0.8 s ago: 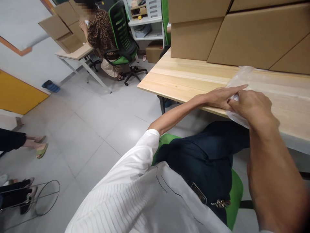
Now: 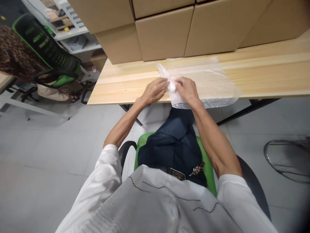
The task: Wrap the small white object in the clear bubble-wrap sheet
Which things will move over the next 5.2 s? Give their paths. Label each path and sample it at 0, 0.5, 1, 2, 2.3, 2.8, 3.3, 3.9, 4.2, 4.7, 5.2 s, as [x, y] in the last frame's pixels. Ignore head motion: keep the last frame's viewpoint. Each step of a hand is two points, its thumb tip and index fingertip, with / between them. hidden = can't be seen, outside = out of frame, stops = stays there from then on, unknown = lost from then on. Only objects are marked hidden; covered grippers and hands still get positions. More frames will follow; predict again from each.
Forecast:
clear bubble-wrap sheet: [200, 84] [201, 82] [193, 84] [195, 80] [199, 69] [203, 74] [200, 76] [201, 74] stops
small white object: [171, 86] [171, 88] [170, 91] [174, 96] [185, 94] [187, 94] [190, 93] [188, 91] [189, 90] [189, 88] [189, 87]
left hand: [165, 89]/[169, 84] [163, 91]/[174, 86] [165, 92]/[174, 88] [168, 97]/[177, 92] [178, 96]/[185, 89] [191, 94]/[193, 90] [188, 97]/[190, 92] [190, 96]/[189, 95] [192, 96]/[188, 93] [183, 86]/[180, 89] [179, 84]/[177, 89]
right hand: [175, 84]/[172, 81] [176, 86]/[170, 77] [204, 79]/[200, 80] [216, 50]/[215, 61] [222, 36]/[217, 39] [191, 100]/[187, 84] [199, 98]/[190, 93] [193, 98]/[189, 86] [190, 94]/[187, 91] [192, 89]/[188, 88] [192, 83]/[191, 88]

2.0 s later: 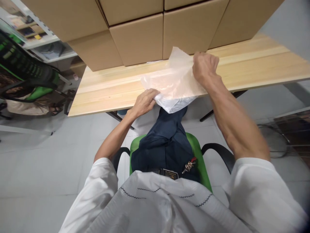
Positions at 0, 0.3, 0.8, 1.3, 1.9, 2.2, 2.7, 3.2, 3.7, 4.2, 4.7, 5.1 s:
clear bubble-wrap sheet: [175, 81] [177, 71] [180, 76] [179, 78] stops
small white object: [158, 98] [168, 96] [170, 95] [172, 94] [170, 93] [170, 92] [171, 89] [170, 89] [171, 88] [172, 89] [172, 89] [170, 90]
left hand: [152, 100]/[161, 95] [162, 98]/[168, 90] [173, 95]/[174, 91] [171, 98]/[172, 93] [172, 97]/[171, 96] [174, 97]/[170, 95] [165, 88]/[163, 91] [161, 87]/[160, 91] [157, 87]/[159, 87] [157, 87]/[156, 87] [157, 87]/[155, 87] [168, 93]/[168, 88]
right hand: [188, 53]/[190, 63] [190, 41]/[187, 43] [174, 101]/[168, 86] [181, 98]/[173, 94] [175, 98]/[170, 88] [172, 95]/[169, 92] [173, 90]/[170, 89] [172, 84]/[173, 89] [179, 84]/[178, 86] [190, 86]/[188, 87] [198, 79]/[194, 77] [172, 93]/[168, 89]

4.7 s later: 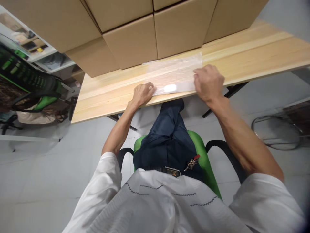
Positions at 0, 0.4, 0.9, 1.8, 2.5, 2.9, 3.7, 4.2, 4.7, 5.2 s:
small white object: [170, 88] [167, 89] [175, 87] [173, 83] [170, 81] [170, 83] [174, 83] stops
left hand: [154, 88]/[153, 87] [165, 92]/[165, 87] [170, 91]/[171, 85] [167, 85]/[166, 86] [163, 77]/[162, 80] [160, 80]/[156, 81] [154, 76]/[147, 67] [181, 98]/[172, 81] [173, 99]/[164, 84] [161, 87]/[159, 84]
right hand: [194, 75]/[190, 74] [169, 92]/[165, 89] [175, 93]/[173, 85] [174, 87]/[174, 83] [177, 77]/[176, 80] [180, 80]/[180, 81] [189, 79]/[187, 79] [188, 79]/[187, 80] [194, 77]/[193, 78] [194, 75]/[195, 78]

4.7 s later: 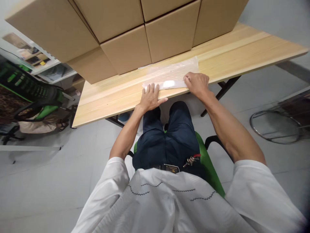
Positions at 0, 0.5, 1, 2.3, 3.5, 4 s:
left hand: [169, 99]/[159, 85] [156, 88]/[155, 86] [152, 83]/[152, 86] [149, 84]/[150, 86] [151, 80]/[151, 75] [169, 88]/[172, 82]
right hand: [186, 77]/[186, 78] [186, 75]/[188, 78] [185, 76]/[187, 77] [184, 73]/[188, 75] [186, 74]/[182, 69] [173, 88]/[169, 84]

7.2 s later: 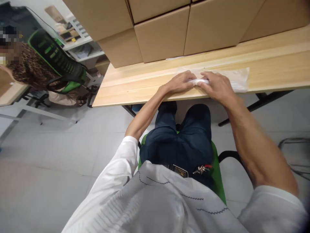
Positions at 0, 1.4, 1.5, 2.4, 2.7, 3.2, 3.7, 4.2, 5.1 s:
clear bubble-wrap sheet: [206, 78] [199, 77] [202, 77] [205, 81] [203, 81] [199, 81] [198, 80] [199, 80] [202, 80]
small white object: [199, 82] [198, 79] [200, 79] [207, 82] [201, 82] [198, 81] [197, 81] [198, 80] [201, 80]
left hand: [201, 81]/[196, 83] [185, 70]/[180, 67] [197, 75]/[196, 67] [204, 85]/[205, 78] [196, 88]/[203, 77] [190, 86]/[193, 78] [188, 83]/[184, 76] [184, 80]/[181, 77] [191, 87]/[193, 80]
right hand: [196, 80]/[197, 75] [208, 74]/[209, 79] [206, 75]/[208, 80] [218, 77]/[218, 69] [202, 87]/[198, 76] [206, 89]/[202, 80] [204, 91]/[206, 80] [212, 96]/[218, 79] [206, 88]/[206, 78]

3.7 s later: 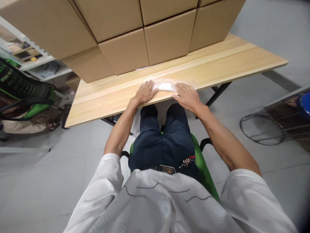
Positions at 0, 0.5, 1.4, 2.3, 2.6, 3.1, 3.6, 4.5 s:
left hand: [158, 89]/[154, 83] [155, 87]/[152, 84] [161, 92]/[162, 86] [163, 91]/[160, 87] [163, 92]/[158, 88] [161, 92]/[156, 88] [157, 93]/[152, 86] [171, 99]/[168, 83]
right hand: [172, 94]/[172, 84] [179, 96]/[180, 83] [173, 91]/[171, 83] [161, 93]/[165, 87] [162, 92]/[165, 86] [161, 91]/[164, 87] [172, 88]/[173, 79] [192, 84]/[186, 82]

